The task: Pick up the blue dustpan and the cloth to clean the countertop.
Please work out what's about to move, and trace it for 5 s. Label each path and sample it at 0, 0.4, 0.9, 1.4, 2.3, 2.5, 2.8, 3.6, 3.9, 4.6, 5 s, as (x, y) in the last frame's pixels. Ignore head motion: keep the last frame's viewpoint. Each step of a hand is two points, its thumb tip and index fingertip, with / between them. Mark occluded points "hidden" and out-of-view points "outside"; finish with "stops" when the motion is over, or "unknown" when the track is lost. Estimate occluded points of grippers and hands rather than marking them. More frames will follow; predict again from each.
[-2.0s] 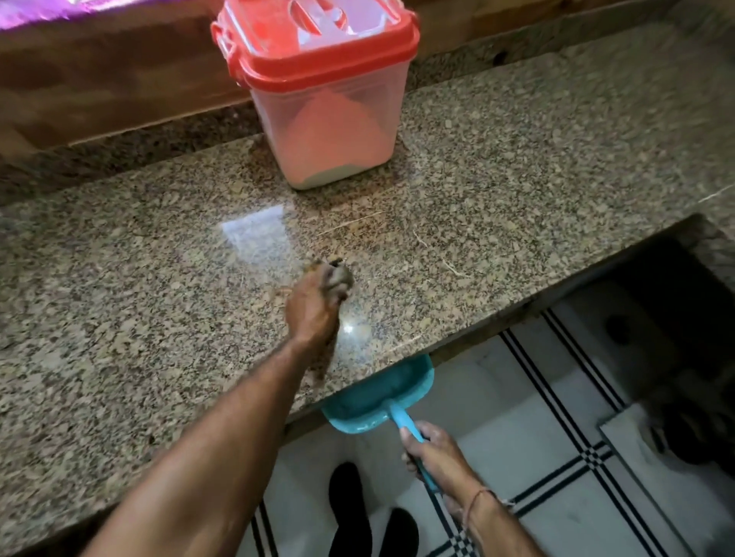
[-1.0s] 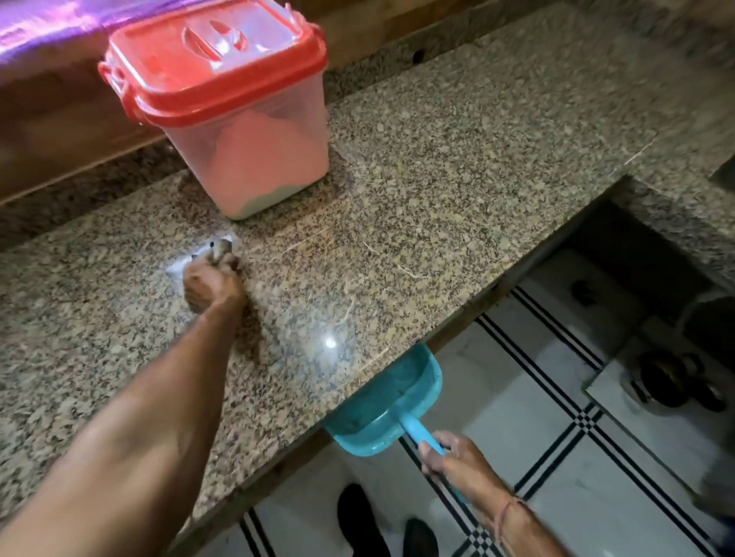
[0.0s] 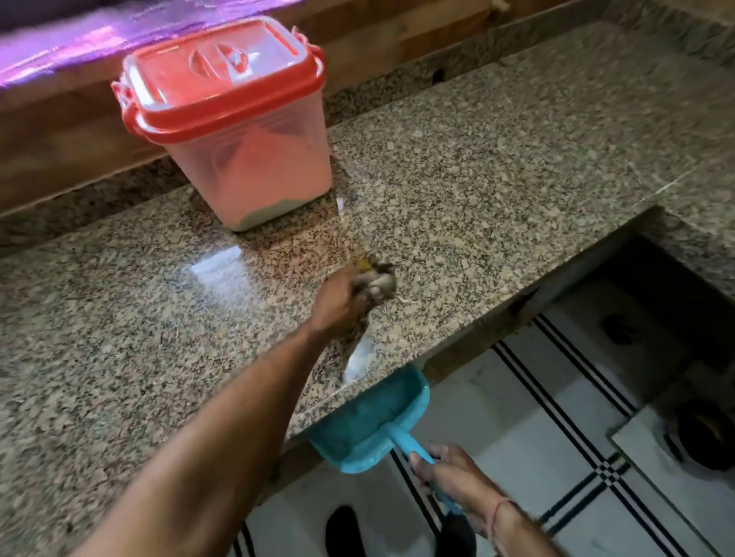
blue plastic dustpan: (371, 421) (392, 424) (412, 422) (418, 427) (387, 459) (389, 462) (363, 456) (347, 481) (344, 487) (366, 470) (371, 472)
dirty grey cleaning cloth: (376, 279) (390, 249) (434, 237) (474, 261) (358, 257) (378, 303) (354, 293) (311, 304) (332, 324) (375, 355) (387, 337)
left hand: (382, 286)/(384, 290) (410, 251)/(405, 257) (447, 244)/(445, 244) (475, 271)/(474, 270) (357, 255)/(359, 257) (381, 308)/(380, 311) (346, 288)/(353, 297) (298, 303)/(310, 311) (327, 337)/(328, 325) (365, 362)/(369, 360) (378, 341)/(382, 333)
right hand: (411, 459)/(409, 469) (439, 461)/(440, 475) (461, 458)/(455, 468) (469, 471)/(465, 486) (437, 521)/(431, 533) (433, 524)/(429, 537) (405, 516)/(402, 524) (395, 545)/outside (392, 548)/outside (398, 531)/(397, 544) (419, 538)/(414, 543)

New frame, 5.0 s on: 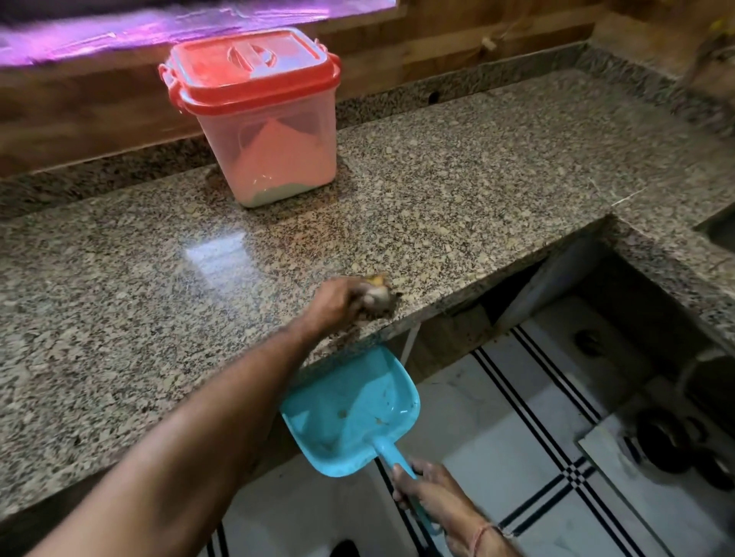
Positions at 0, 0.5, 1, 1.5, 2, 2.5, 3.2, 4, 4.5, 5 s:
blue plastic dustpan: (354, 412) (350, 424) (358, 440) (354, 402) (359, 393) (354, 410) (353, 425) (348, 415) (354, 426) (353, 440)
dirty grey cleaning cloth: (376, 297) (351, 320) (356, 319) (339, 328) (346, 342) (328, 320) (352, 321) (329, 343) (346, 344) (362, 370)
left hand: (368, 299)/(372, 295) (342, 318)/(337, 322) (345, 323)/(344, 330) (318, 335)/(328, 340) (335, 348)/(341, 348) (311, 321)/(306, 334) (346, 327)/(346, 325) (322, 346)/(323, 342) (353, 355)/(351, 356) (356, 368)/(352, 373)
right hand: (393, 467)/(388, 473) (400, 472)/(396, 480) (415, 486)/(413, 499) (383, 441)/(382, 452) (383, 434)/(376, 442) (390, 449)/(387, 463) (394, 474)/(392, 486) (376, 457)/(373, 471) (383, 471)/(385, 485) (386, 479)/(385, 494)

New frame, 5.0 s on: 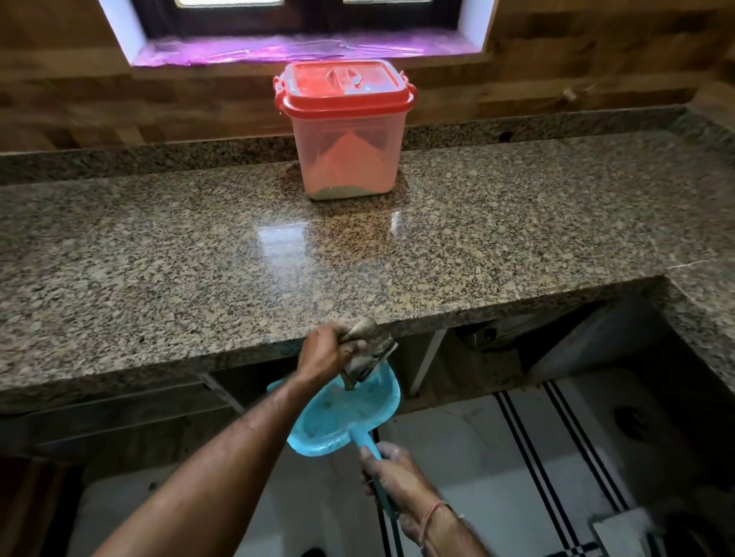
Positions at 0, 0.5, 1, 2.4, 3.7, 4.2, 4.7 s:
blue plastic dustpan: (343, 408) (281, 434) outside outside outside stops
dirty grey cleaning cloth: (366, 349) (249, 397) outside outside outside outside outside
left hand: (361, 346)/(357, 348) (244, 390)/(237, 404) outside outside outside outside outside
right hand: (362, 448)/(357, 460) (313, 477)/(313, 489) outside outside outside outside outside

